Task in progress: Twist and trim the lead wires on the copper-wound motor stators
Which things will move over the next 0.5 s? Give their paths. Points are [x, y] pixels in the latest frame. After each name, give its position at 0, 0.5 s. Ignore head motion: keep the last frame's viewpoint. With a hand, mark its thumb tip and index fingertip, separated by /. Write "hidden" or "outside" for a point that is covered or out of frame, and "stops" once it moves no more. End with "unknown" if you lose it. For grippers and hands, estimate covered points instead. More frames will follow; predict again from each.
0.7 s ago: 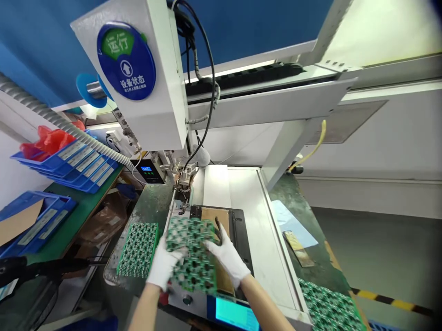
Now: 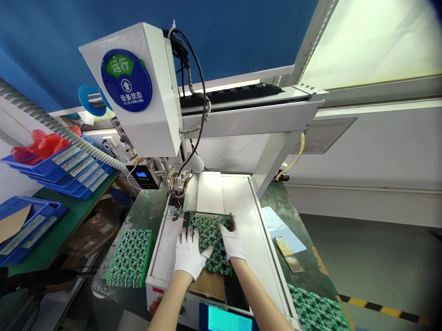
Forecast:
right hand: [220, 221]/[226, 213] [225, 208]/[226, 205]

